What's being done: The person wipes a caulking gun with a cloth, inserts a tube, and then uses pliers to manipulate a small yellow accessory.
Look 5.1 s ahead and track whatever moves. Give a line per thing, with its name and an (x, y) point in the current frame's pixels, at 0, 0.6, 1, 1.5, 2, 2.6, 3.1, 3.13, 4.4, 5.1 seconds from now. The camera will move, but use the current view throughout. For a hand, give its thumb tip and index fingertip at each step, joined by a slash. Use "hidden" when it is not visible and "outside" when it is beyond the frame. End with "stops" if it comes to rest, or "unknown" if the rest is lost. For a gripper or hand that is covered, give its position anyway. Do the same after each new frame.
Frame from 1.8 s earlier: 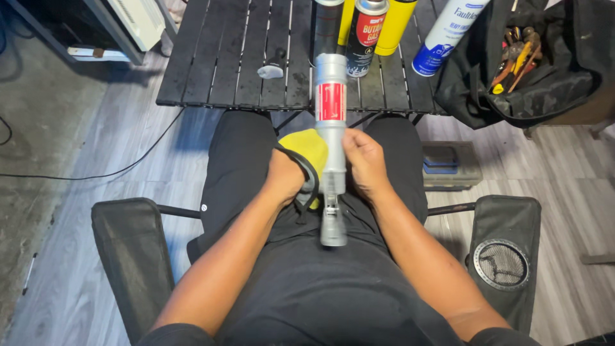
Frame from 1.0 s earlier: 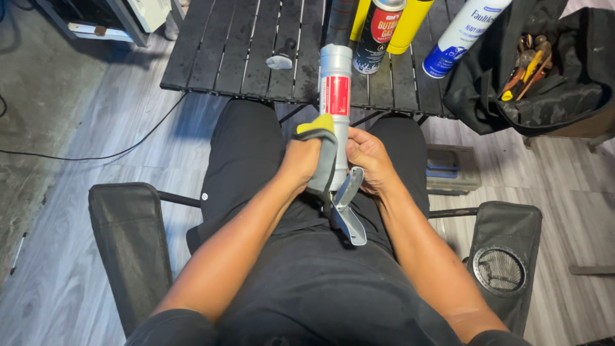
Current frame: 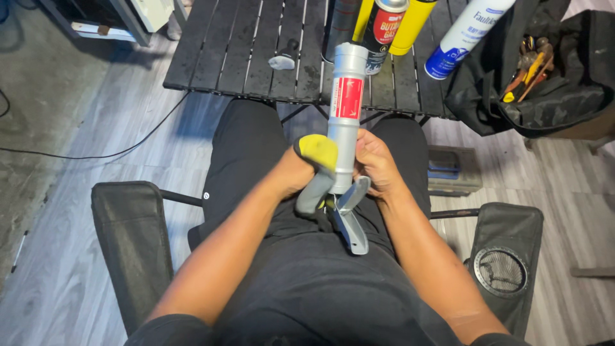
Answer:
grey caulking gun with red label: (343, 144) (332, 148) (337, 154) (340, 156) (338, 158) (343, 154) (345, 156) (346, 156) (271, 72) (261, 57)
yellow and grey cloth: (317, 171) (304, 116) (324, 121) (328, 131) (337, 138) (342, 142) (345, 162) (346, 162) (335, 32) outside
left hand: (335, 160)/(343, 157) (313, 101)/(316, 84) (332, 97)/(334, 83) (329, 110)/(333, 94) (347, 116)/(344, 101) (354, 131)/(352, 128) (352, 159)/(353, 139) (350, 161)/(353, 139) outside/(282, 15) outside/(260, 6)
right hand: (360, 140)/(346, 138) (350, 147)/(334, 142) (355, 149)/(342, 144) (356, 150)/(343, 143) (377, 122)/(375, 101) (362, 113)/(369, 85) (365, 132)/(363, 99) (365, 137)/(364, 100) outside outside

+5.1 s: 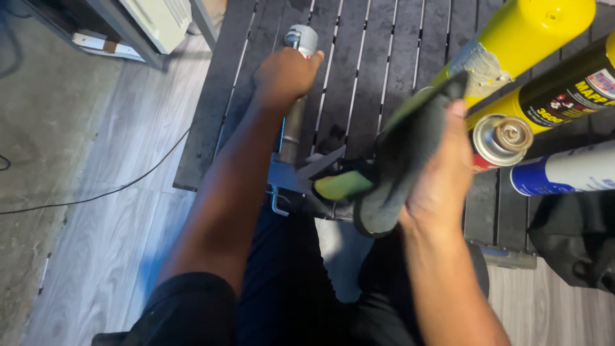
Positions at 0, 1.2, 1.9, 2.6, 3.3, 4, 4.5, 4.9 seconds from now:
grey caulking gun with red label: (292, 130) (291, 116) stops
yellow and grey cloth: (404, 159) outside outside outside outside outside outside outside
orange-handled pliers: hidden hidden outside outside (369, 338) (338, 336) (331, 330) (343, 331)
left hand: (321, 52)/(298, 67) outside outside outside outside (351, 337)/(357, 327) (331, 319)/(341, 322) (355, 332)/(359, 317)
right hand: (459, 106)/(419, 98) outside outside outside outside/(414, 339) (360, 339)/(347, 322) (356, 334)/(349, 326) outside/(348, 335)

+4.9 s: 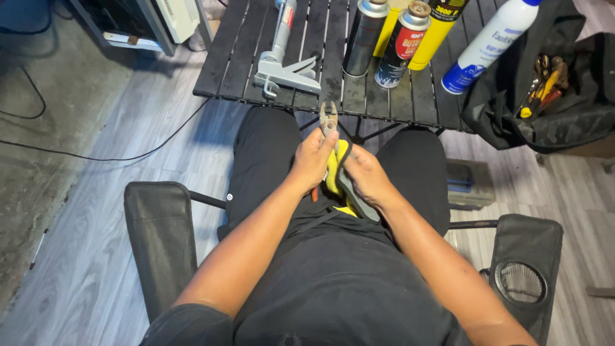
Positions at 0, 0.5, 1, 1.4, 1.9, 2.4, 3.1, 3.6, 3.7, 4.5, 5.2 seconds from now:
yellow and grey cloth: (344, 181) (344, 182) (346, 180) (346, 181) (346, 182) (353, 186) (369, 180) (356, 184) (348, 183) (293, 204) (354, 170)
orange-handled pliers: (326, 146) (322, 149) (324, 148) (328, 148) (325, 148) (332, 146) (339, 133) (325, 138) (314, 143) (241, 159) (318, 123)
left hand: (333, 134)/(336, 138) (326, 131)/(332, 143) (329, 132)/(337, 138) (339, 138)/(341, 142) (329, 132)/(333, 145) (334, 124)/(342, 139) (342, 122)/(351, 123) (334, 122)/(342, 126) (323, 124)/(331, 128) (239, 141)/(246, 133) (319, 112)/(323, 109)
right hand: (343, 155)/(330, 149) (337, 166)/(326, 152) (348, 155)/(334, 154) (342, 155)/(332, 161) (338, 164)/(328, 161) (350, 168)/(338, 151) (364, 160)/(355, 159) (350, 159)/(336, 158) (342, 152)/(327, 159) (275, 184)/(269, 196) (350, 140)/(338, 143)

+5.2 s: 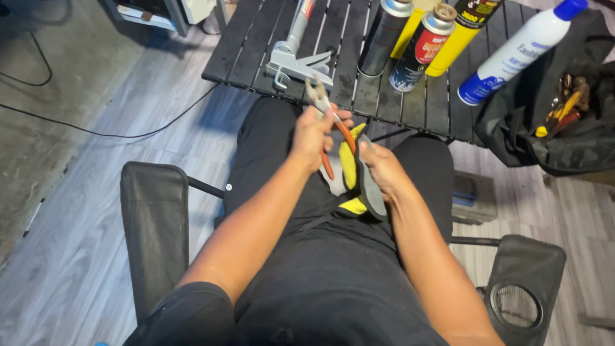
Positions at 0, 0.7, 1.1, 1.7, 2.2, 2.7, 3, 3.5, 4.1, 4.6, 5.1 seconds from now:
yellow and grey cloth: (361, 175) (361, 172) (354, 177) (355, 180) (354, 176) (353, 173) (352, 174) (349, 178) (348, 177) (352, 170) (360, 159)
orange-handled pliers: (329, 123) (359, 125) (354, 121) (338, 115) (364, 120) (354, 122) (345, 116) (338, 110) (345, 117) (324, 118) (352, 144)
left hand: (331, 111)/(336, 109) (356, 129)/(346, 117) (354, 127)/(358, 129) (331, 109)/(344, 111) (360, 127)/(369, 127) (352, 127)/(354, 129) (342, 117)/(343, 123) (338, 112)/(345, 111) (348, 120)/(354, 120) (326, 109)/(333, 110) (357, 135)/(361, 142)
right hand: (360, 144)/(347, 145) (362, 145)/(353, 137) (345, 157)/(344, 143) (353, 153)/(339, 144) (351, 147)/(340, 146) (353, 140)/(345, 134) (348, 145)/(343, 144) (344, 152)/(340, 157) (348, 150)/(340, 143) (356, 146)/(352, 139) (359, 142)/(359, 142)

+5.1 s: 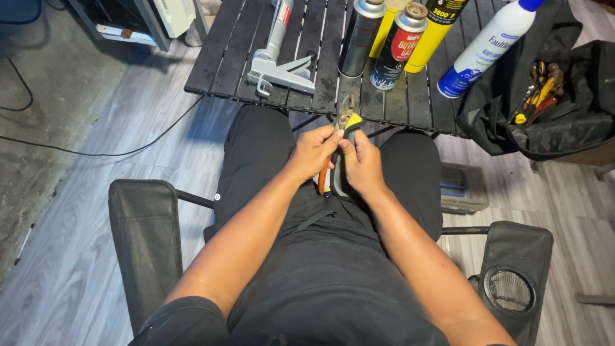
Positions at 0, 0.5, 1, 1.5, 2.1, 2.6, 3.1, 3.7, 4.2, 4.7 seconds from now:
yellow and grey cloth: (345, 156) (341, 163) (341, 168) (341, 169) (337, 168) (340, 177) (342, 172) (343, 161) (351, 136) (337, 132)
orange-handled pliers: (336, 142) (331, 147) (328, 145) (329, 145) (322, 142) (308, 130) (334, 143) (343, 124) (341, 122) (340, 117)
left hand: (340, 133)/(345, 140) (341, 128)/(339, 141) (334, 121)/(343, 125) (335, 120)/(341, 129) (322, 115)/(332, 122) (292, 99)/(307, 106) (347, 127)/(346, 137) (333, 130)/(337, 127) (327, 134)/(337, 124) (321, 136)/(331, 123)
right hand: (342, 140)/(343, 139) (341, 139)/(341, 139) (339, 147)/(332, 145) (337, 147)/(330, 148) (340, 142)/(327, 143) (332, 153)/(322, 159) (349, 137)/(334, 142) (352, 142)/(347, 137) (347, 142)/(343, 130) (333, 149)/(326, 133)

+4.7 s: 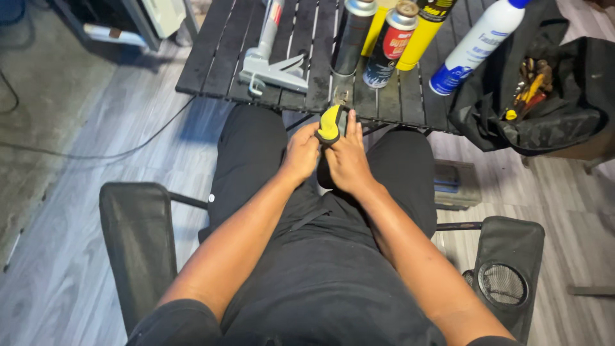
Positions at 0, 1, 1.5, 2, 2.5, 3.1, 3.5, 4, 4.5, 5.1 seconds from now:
yellow and grey cloth: (332, 133) (334, 132) (344, 139) (380, 136) (343, 151) (358, 141) (350, 152) stops
orange-handled pliers: (334, 117) (332, 117) (326, 114) (331, 115) (333, 122) (332, 138) (340, 153) (338, 153) (335, 144) (335, 149)
left hand: (316, 137)/(325, 124) (317, 138)/(325, 121) (315, 131)/(322, 116) (322, 125)/(313, 119) (332, 132)/(324, 122) (337, 143)/(336, 136) (341, 164)/(344, 151) stops
right hand: (328, 150)/(320, 133) (334, 148)/(322, 128) (352, 150)/(341, 140) (411, 127)/(402, 114) (336, 146)/(335, 149) (373, 127)/(365, 130) (348, 135)/(347, 133) (345, 133)/(342, 135) (345, 139)/(341, 135) (338, 141)/(338, 139)

